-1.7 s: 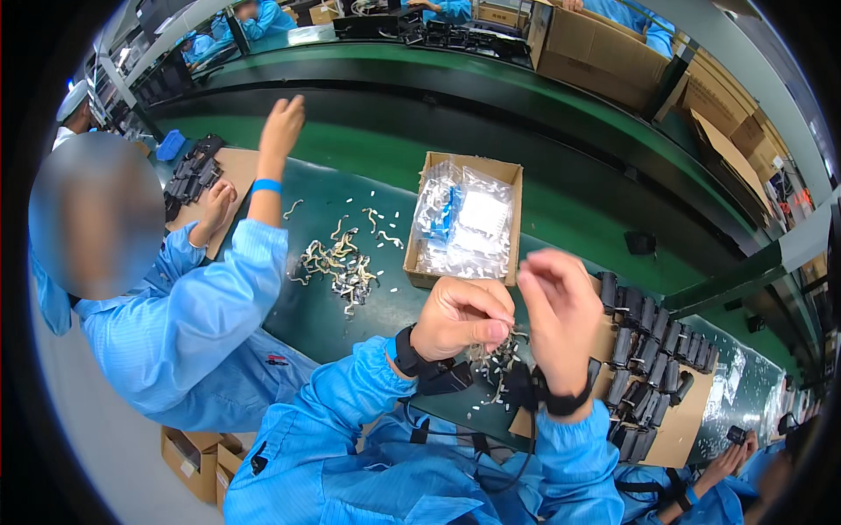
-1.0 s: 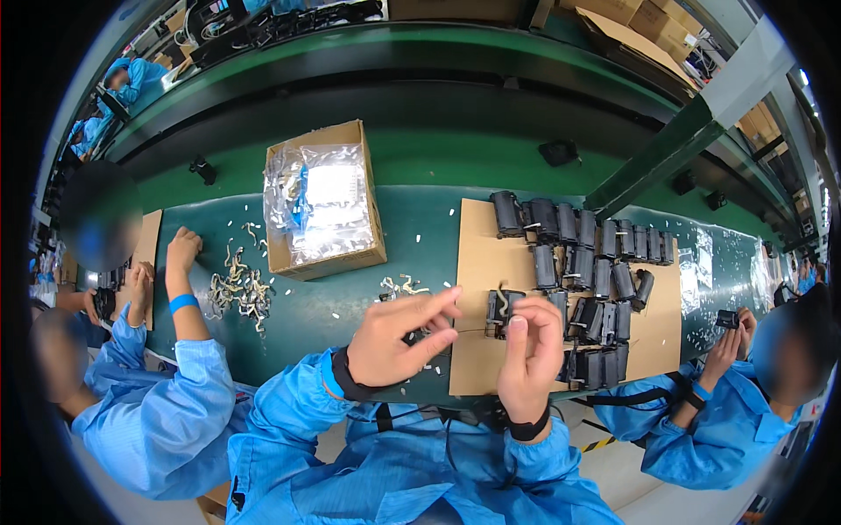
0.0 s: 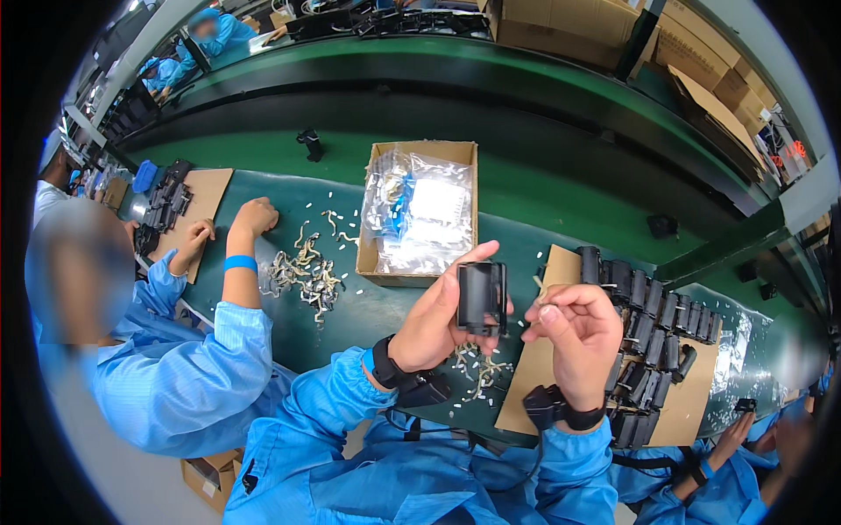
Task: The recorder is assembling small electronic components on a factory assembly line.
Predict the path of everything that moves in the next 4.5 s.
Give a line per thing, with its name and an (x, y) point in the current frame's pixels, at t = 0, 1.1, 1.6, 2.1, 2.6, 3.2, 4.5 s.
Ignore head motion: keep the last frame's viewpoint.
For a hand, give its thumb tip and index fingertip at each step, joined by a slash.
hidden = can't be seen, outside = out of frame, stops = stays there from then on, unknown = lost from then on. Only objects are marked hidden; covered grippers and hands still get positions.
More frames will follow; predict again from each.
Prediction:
black plastic housing: (481, 298) (488, 323) (486, 316) (476, 310) (481, 313) (489, 309) (484, 329)
short cream ribbon cable: (539, 286) (515, 345) (507, 358) (491, 354) (487, 352) (482, 350) (469, 342)
left hand: (448, 272)/(498, 254) (476, 343)/(511, 286) (463, 323)/(493, 274) (453, 315)/(485, 270) (455, 323)/(491, 275) (497, 361)/(476, 259) (477, 352)/(492, 300)
right hand: (540, 318)/(553, 300) (511, 355)/(525, 312) (515, 356)/(528, 318) (502, 359)/(510, 333) (500, 365)/(506, 359) (509, 350)/(515, 327) (491, 358)/(484, 346)

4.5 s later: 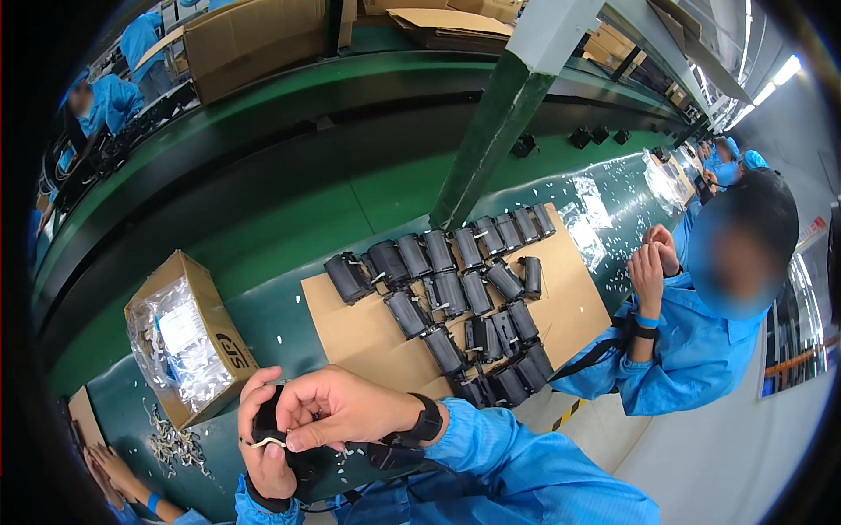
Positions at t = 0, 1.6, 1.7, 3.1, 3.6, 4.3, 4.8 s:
black plastic housing: (271, 423) (255, 416) (255, 415) (263, 410) (269, 420) (281, 408) (299, 400)
short cream ribbon cable: (268, 442) (255, 433) (254, 433) (261, 414) (272, 426) (277, 396) (307, 376)
left hand: (276, 449)/(267, 387) (263, 435)/(247, 380) (265, 434)/(249, 379) (271, 426)/(263, 372) (285, 434)/(260, 375) (297, 421)/(259, 365) (289, 420)/(288, 379)
right hand: (290, 446)/(286, 433) (289, 436)/(283, 436) (290, 435)/(284, 436) (303, 425)/(295, 419) (308, 430)/(299, 422) (309, 392)/(305, 385) (330, 359)/(328, 357)

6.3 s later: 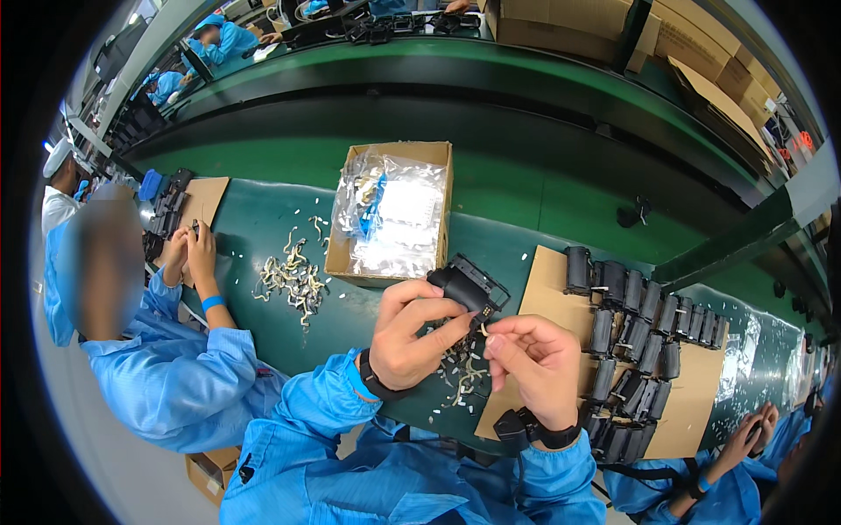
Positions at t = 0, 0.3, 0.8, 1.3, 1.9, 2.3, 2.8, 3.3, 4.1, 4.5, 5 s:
black plastic housing: (469, 289) (470, 286) (407, 265) (434, 248) (414, 238) (434, 247) (431, 259) (421, 261) (500, 332) (475, 292) (479, 299)
short cream ribbon cable: (484, 327) (486, 319) (406, 276) (433, 251) (416, 237) (432, 245) (426, 260) (414, 262) (513, 348) (508, 319) (490, 308)
small bunch of ribbon cables: hidden hidden (451, 335) (442, 336) (469, 334) (579, 359) hidden hidden hidden hidden hidden
left hand: (444, 333)/(462, 325) (445, 330)/(466, 320) (403, 290)/(410, 272) (408, 276)/(415, 254) (398, 265)/(409, 239) (408, 271)/(416, 241) (407, 281)/(419, 255) (392, 281)/(395, 251) (481, 358)/(487, 352) (465, 335)/(474, 328) (468, 332)/(468, 319)
right hand: (489, 346)/(484, 335) (486, 336)/(488, 325) (454, 354)/(467, 315) (447, 366)/(443, 333) (475, 339)/(466, 331) (585, 367)/(586, 354) (747, 380)/(750, 376) (755, 370)/(755, 366) (502, 373)/(529, 339) (505, 331)/(514, 312) (500, 336)/(495, 319)

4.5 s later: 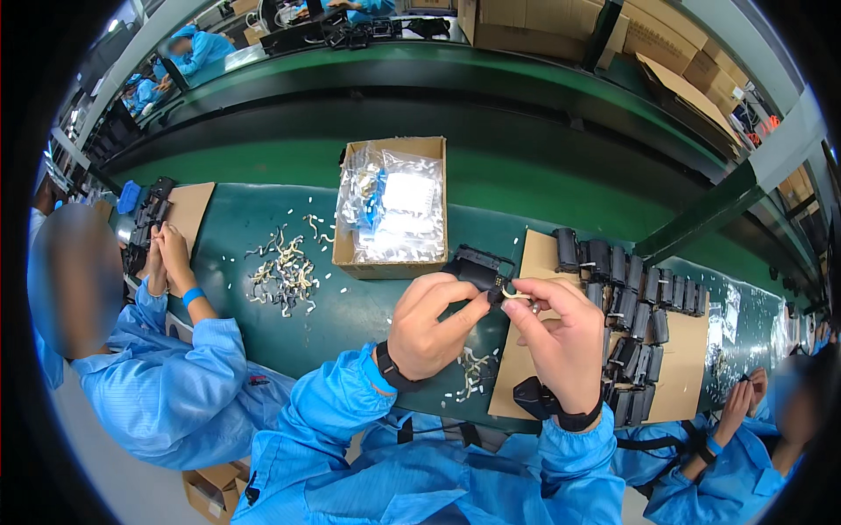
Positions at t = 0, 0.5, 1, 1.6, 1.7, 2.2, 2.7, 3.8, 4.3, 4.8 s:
black plastic housing: (480, 273) (487, 274) (482, 290) (481, 275) (482, 276) (484, 275) (487, 276) (485, 272) (487, 272) (491, 283)
short cream ribbon cable: (514, 294) (500, 279) (498, 279) (497, 279) (498, 279) (494, 274) (501, 281) (497, 278) (494, 272) hidden
left hand: (472, 315)/(484, 305) (476, 312)/(476, 298) (470, 299)/(460, 311) (484, 318)/(485, 304) (484, 319)/(485, 305) (482, 316)/(481, 302) (481, 321)/(485, 308) (481, 320)/(484, 305) (481, 317)/(479, 305) (480, 307)/(484, 286)
right hand: (512, 305)/(519, 286) (507, 312)/(504, 293) (487, 330)/(475, 312) (500, 301)/(504, 294) (501, 301)/(504, 292) (503, 304)/(497, 288) (504, 302)/(511, 282) (507, 295)/(523, 267) (501, 305)/(499, 287) (483, 297)/(501, 247)

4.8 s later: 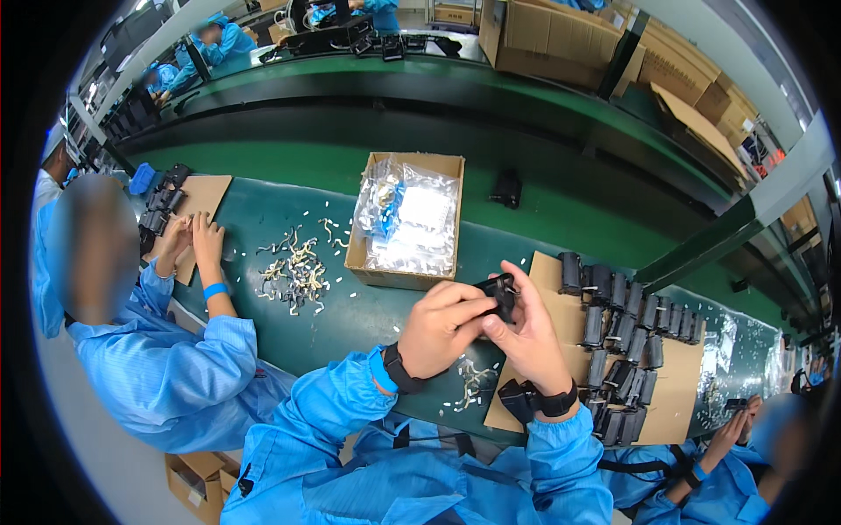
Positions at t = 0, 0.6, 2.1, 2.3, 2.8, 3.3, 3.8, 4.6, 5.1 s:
black plastic housing: (497, 297) (509, 176) (629, 222) stops
short cream ribbon cable: hidden hidden (477, 309) (481, 311) (489, 316) (492, 315) (444, 350) (473, 392) (486, 373)
left hand: (484, 319)/(490, 300) (500, 327)/(509, 320) (472, 318)/(473, 306) (472, 320)/(471, 315) (483, 321)/(486, 314) (485, 324)/(486, 316) (435, 347)/(436, 349) (474, 384)/(483, 396) (490, 354)/(510, 364)
right hand: (488, 310)/(508, 264) (509, 180)/(518, 165) (493, 318)/(494, 306) (491, 314)/(496, 302) (495, 320)/(497, 307) (500, 314)/(498, 308) (446, 243)/(441, 232) (491, 390)/(486, 376) (576, 367)/(603, 342)

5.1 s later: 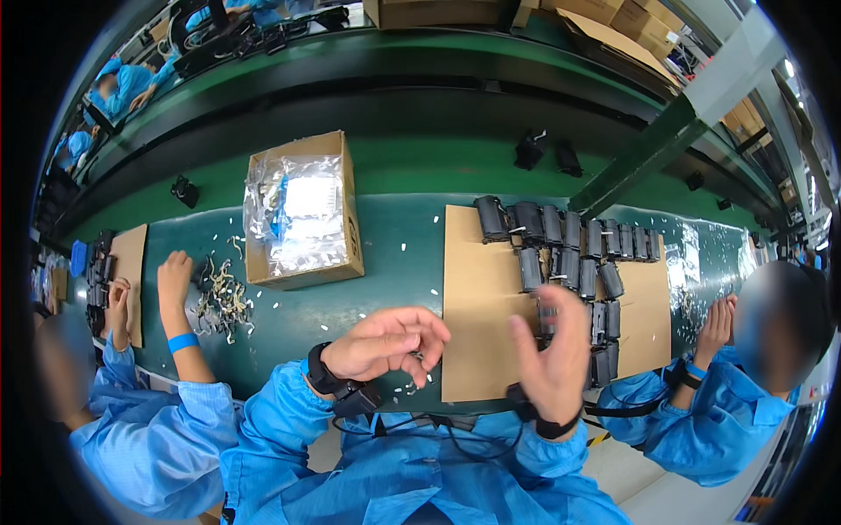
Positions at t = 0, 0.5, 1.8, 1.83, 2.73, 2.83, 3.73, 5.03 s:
black plastic housing: (547, 316) (543, 306) (400, 326) (399, 327) (377, 299) (374, 297) (378, 300) (387, 293)
short cream ribbon cable: (419, 356) hidden (420, 340) (420, 341) (405, 338) (404, 330) (406, 320) (403, 333)
left hand: (414, 336)/(445, 337) (432, 350)/(445, 321) (388, 285)/(425, 301) (389, 286)/(424, 300) (339, 256)/(402, 264) (332, 254)/(399, 260) (349, 267)/(398, 259) (349, 262)/(397, 259)
right hand: (522, 322)/(545, 290) (560, 311)/(605, 272) (436, 338)/(432, 322) (435, 338)/(431, 322) (416, 342)/(416, 331) (417, 339)/(417, 327) (414, 324)/(419, 312) (410, 333)/(401, 305)

